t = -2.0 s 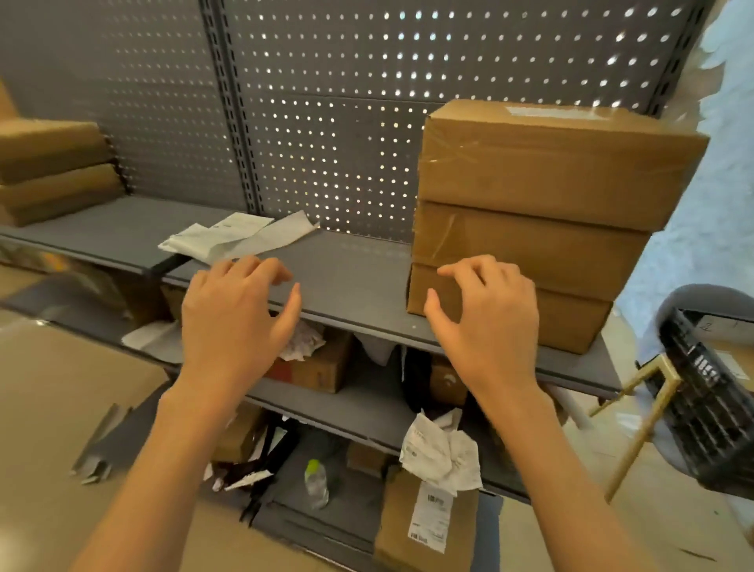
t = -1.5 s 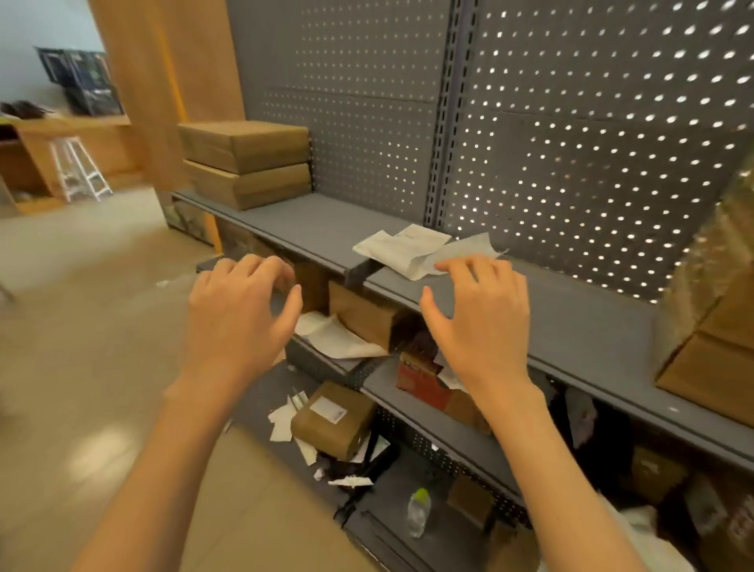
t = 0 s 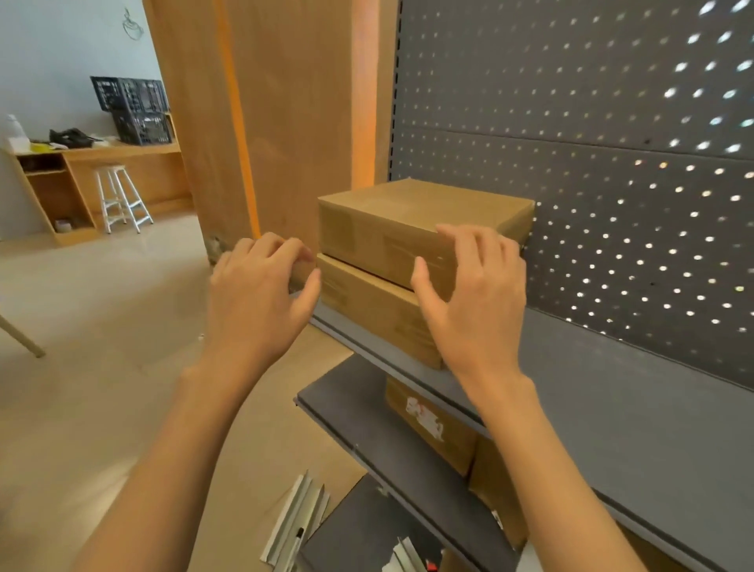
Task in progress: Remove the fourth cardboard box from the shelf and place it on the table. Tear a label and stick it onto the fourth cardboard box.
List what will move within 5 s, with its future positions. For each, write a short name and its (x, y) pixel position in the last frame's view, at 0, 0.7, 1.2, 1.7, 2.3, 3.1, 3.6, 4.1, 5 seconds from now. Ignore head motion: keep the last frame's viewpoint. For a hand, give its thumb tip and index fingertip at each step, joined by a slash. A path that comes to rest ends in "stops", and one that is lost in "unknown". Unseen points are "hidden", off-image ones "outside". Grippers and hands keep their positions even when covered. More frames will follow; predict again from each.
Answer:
flat brown cardboard box: (418, 230) (423, 234) (423, 225) (488, 209) (682, 309) (645, 379) (647, 374) (670, 381) (670, 381)
left hand: (314, 269)/(303, 266) (347, 189)/(351, 200) (342, 188)/(353, 198) (387, 180)/(396, 182) (564, 275)/(559, 271) (552, 339)/(536, 327) (558, 335)/(539, 323) (608, 342)/(617, 306) outside
right hand: (422, 254)/(439, 229) (459, 213)/(514, 235) (452, 217)/(473, 225) (569, 222)/(597, 225) outside outside outside outside outside

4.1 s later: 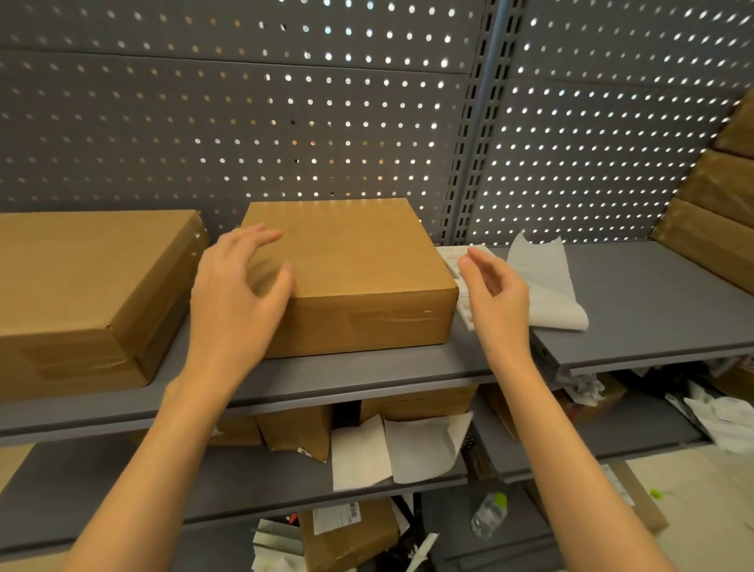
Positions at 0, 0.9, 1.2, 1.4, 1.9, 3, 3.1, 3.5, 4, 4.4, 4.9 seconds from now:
white printed shipping label: (462, 267) (462, 267) (481, 267) (486, 256) (497, 247) (497, 251) (495, 254) (500, 258) (493, 259) (494, 264) (500, 237)
long white label backing strip: (542, 289) (542, 289) (524, 298) (534, 293) (541, 291) (554, 283) (555, 284) (562, 285) (564, 285) (574, 285) (574, 265)
left hand: (286, 264)/(279, 227) (521, 270)/(491, 244) (514, 273)/(485, 254) (506, 257)/(486, 236) (513, 236)/(505, 219) (514, 215)/(513, 204) (527, 218)/(525, 199) (553, 201)/(551, 202) (542, 201)/(545, 204) (539, 207)/(539, 210) (540, 180)/(549, 181)
right hand: (464, 258)/(467, 245) (529, 286)/(527, 267) (549, 258)/(547, 228) (556, 241)/(556, 205) (556, 208)/(554, 191) (553, 201)/(545, 205) (552, 201)/(545, 206) (550, 205)/(544, 206) (550, 214)/(535, 207) (543, 212)/(541, 208) (539, 215)/(542, 210)

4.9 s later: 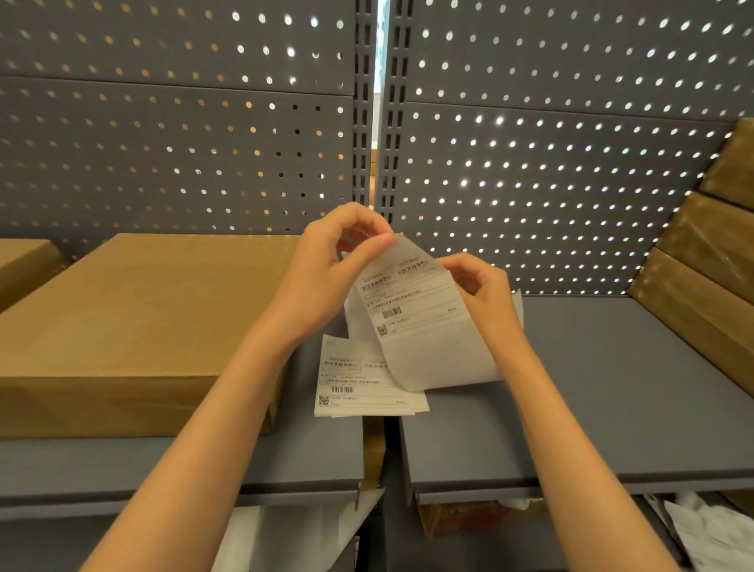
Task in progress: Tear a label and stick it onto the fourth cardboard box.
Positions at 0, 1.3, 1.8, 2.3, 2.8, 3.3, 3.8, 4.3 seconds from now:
white printed shipping label: (406, 289) (331, 208) (286, 170) (326, 226) (360, 265) (242, 298) (15, 200) (80, 206)
long white label backing strip: (442, 348) (418, 306) (404, 337) (392, 384) stops
left hand: (393, 235)/(398, 238) (275, 159)/(279, 163) (209, 113)/(213, 118) (297, 168)/(300, 170) (343, 201)/(346, 204) (229, 212)/(233, 210) outside (39, 194)/(65, 200)
right hand: (426, 272)/(422, 268) (442, 288)/(435, 276) (447, 285)/(439, 280) (441, 288)/(432, 277) (418, 221)/(416, 208) (275, 253)/(275, 253) (83, 171)/(75, 164) (129, 186)/(120, 176)

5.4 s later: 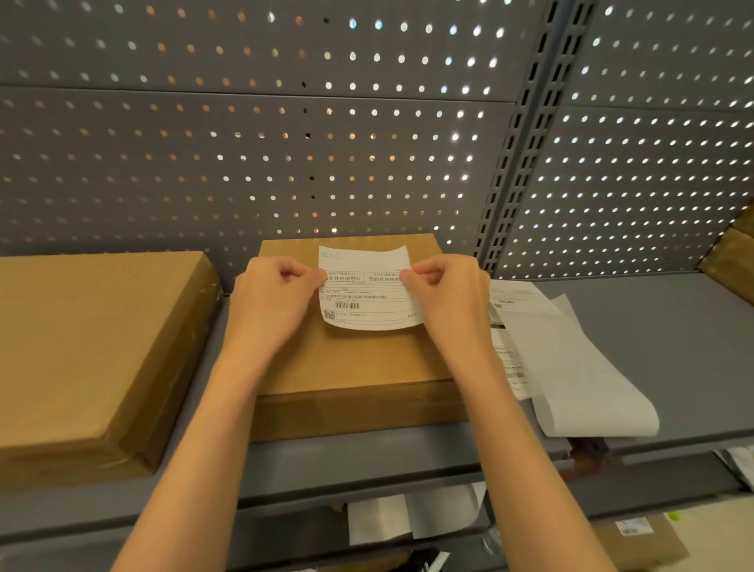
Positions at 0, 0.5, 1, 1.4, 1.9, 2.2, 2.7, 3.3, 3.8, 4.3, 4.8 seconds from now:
white printed shipping label: (366, 288) (359, 286) (358, 296) (359, 299) stops
left hand: (322, 264)/(324, 281) (313, 268)/(314, 288) (310, 275)/(305, 293) (316, 281)/(309, 298) (320, 259)/(315, 254) (347, 278)/(350, 255) (321, 284)/(324, 263) (347, 312)/(355, 277) (318, 313)/(321, 278) (346, 336)/(351, 290) (311, 347)/(315, 297)
right hand: (406, 265)/(405, 272) (396, 263)/(401, 260) (399, 275)/(399, 274) (397, 274)/(402, 276) (386, 255)/(379, 280) (353, 282)/(344, 264) (384, 280)/(382, 266) (355, 307)/(344, 288) (399, 302)/(397, 280) (351, 337)/(344, 303) (412, 340)/(402, 303)

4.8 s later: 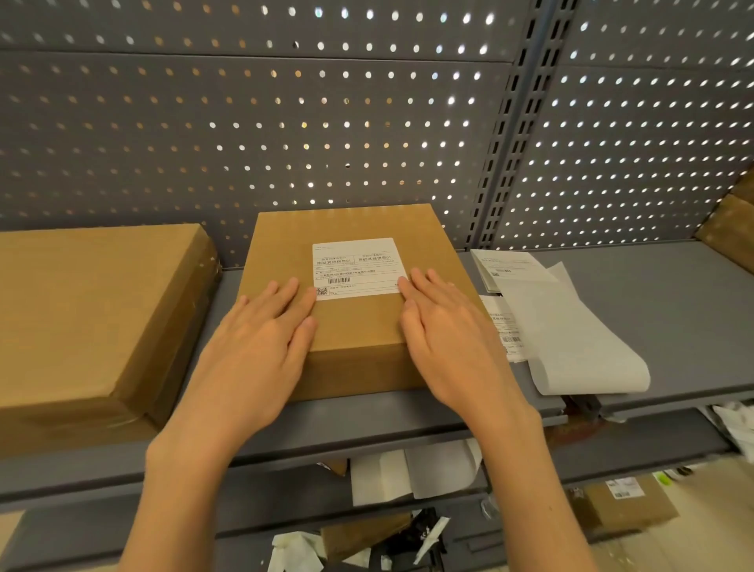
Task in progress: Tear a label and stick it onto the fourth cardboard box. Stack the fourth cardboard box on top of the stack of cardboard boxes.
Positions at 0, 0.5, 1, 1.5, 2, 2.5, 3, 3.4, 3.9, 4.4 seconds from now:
flat brown cardboard box: (357, 301) (357, 301) (358, 301) (380, 244) (590, 219) outside outside outside outside outside
white printed shipping label: (359, 268) (359, 268) (359, 269) (388, 218) (642, 197) outside hidden outside outside outside
left hand: (310, 309)/(313, 262) (264, 288)/(224, 269) (264, 295)/(251, 285) (269, 255)/(255, 229) (444, 241)/(418, 185) outside outside outside outside outside
right hand: (410, 301)/(399, 268) (447, 282)/(471, 249) (441, 293)/(466, 275) (502, 267)/(526, 230) outside outside unknown

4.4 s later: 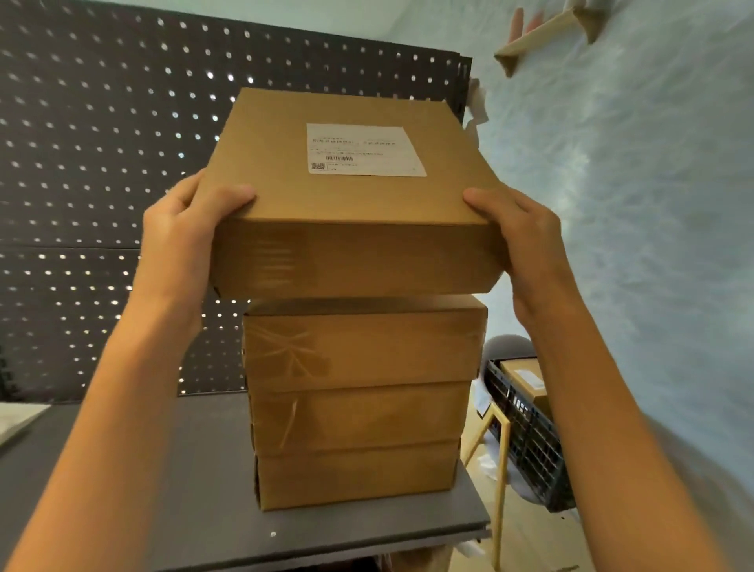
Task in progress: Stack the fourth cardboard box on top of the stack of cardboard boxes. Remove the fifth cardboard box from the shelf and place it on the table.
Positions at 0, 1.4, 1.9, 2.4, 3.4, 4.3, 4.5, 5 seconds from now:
flat brown cardboard box: (357, 198) (366, 248) (366, 249) (354, 258) hidden hidden hidden hidden
white printed shipping label: (363, 150) (370, 205) (371, 206) (376, 212) hidden hidden hidden hidden
left hand: (247, 178)/(259, 188) (276, 188)/(285, 214) (269, 180)/(240, 194) (227, 218)/(192, 190) unknown
right hand: (469, 185)/(467, 182) (463, 200)/(460, 211) (461, 203)/(459, 214) (413, 222)/(425, 185) outside outside outside outside

